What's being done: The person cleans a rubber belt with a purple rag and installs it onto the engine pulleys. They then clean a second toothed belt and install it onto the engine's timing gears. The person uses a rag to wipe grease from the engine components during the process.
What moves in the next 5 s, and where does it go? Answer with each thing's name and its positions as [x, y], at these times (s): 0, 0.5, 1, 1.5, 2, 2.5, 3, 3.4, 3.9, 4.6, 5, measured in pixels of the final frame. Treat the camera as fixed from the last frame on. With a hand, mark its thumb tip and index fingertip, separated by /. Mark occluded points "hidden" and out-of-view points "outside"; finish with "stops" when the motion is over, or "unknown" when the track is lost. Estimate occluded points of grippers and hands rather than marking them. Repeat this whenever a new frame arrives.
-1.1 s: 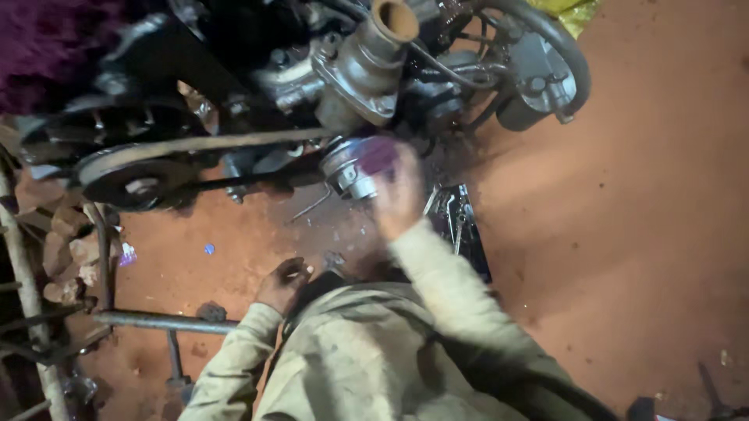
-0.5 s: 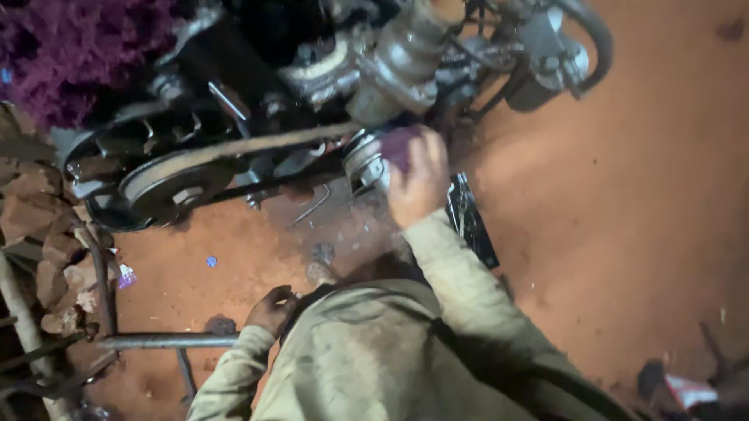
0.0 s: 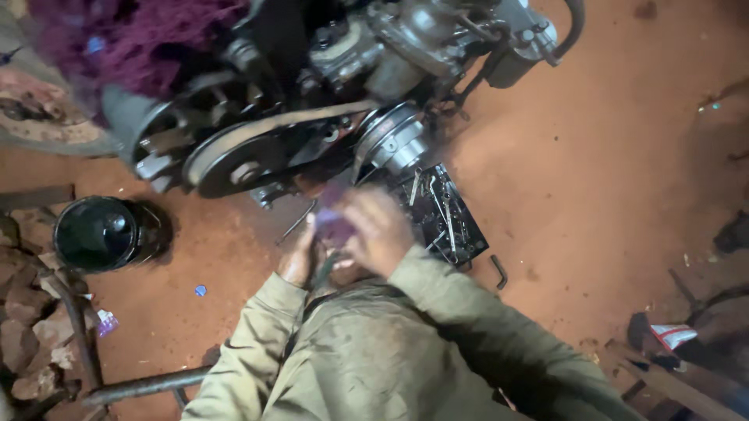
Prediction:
small purple rag: [335, 219] [330, 217] [273, 251] [348, 202] [437, 134] [341, 214] [380, 209] [402, 198] [404, 197] [406, 192] [409, 188]
left hand: [309, 220]/[339, 231] [285, 255]/[299, 254] [281, 247]/[294, 243] [317, 236]/[326, 236] [325, 233]/[333, 236] [325, 209]/[352, 203] [373, 192]/[377, 191] [380, 162]/[400, 167] [392, 161]/[405, 155] [394, 156]/[402, 151] [401, 148]/[411, 148]
right hand: [354, 237]/[337, 211] [352, 220]/[332, 201] [312, 253]/[282, 233] [393, 205]/[365, 183] [428, 173]/[438, 142] [372, 237]/[358, 216] [427, 130]/[420, 136] [429, 129]/[419, 142] [430, 134]/[422, 149] [429, 131]/[419, 142] [432, 146]/[424, 161]

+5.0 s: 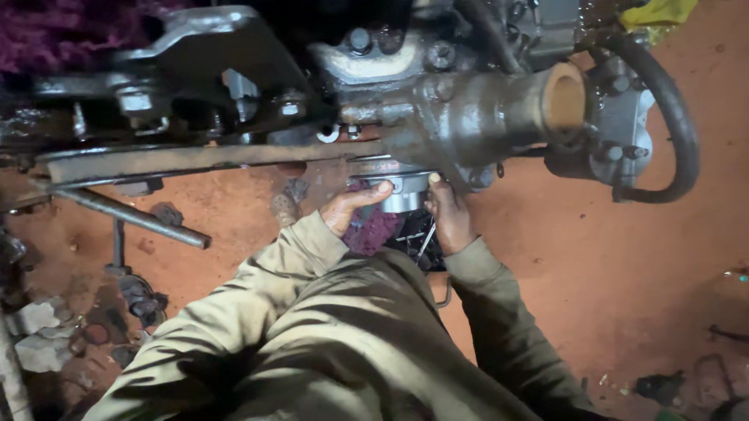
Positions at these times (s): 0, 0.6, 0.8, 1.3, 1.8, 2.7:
small purple rag: [370, 228] [314, 235] [291, 231] [236, 220] [196, 220] [240, 255]
left hand: [386, 184]/[402, 183] [327, 200]/[343, 195] [307, 200]/[313, 204] [255, 203]/[257, 201] [214, 199]/[218, 197] [263, 243]/[254, 234]
right hand: [438, 178]/[424, 184] [438, 183]/[425, 176] [443, 196]/[434, 184] [335, 168]/[375, 177] [324, 223]/[346, 223] [388, 310]/[389, 307]

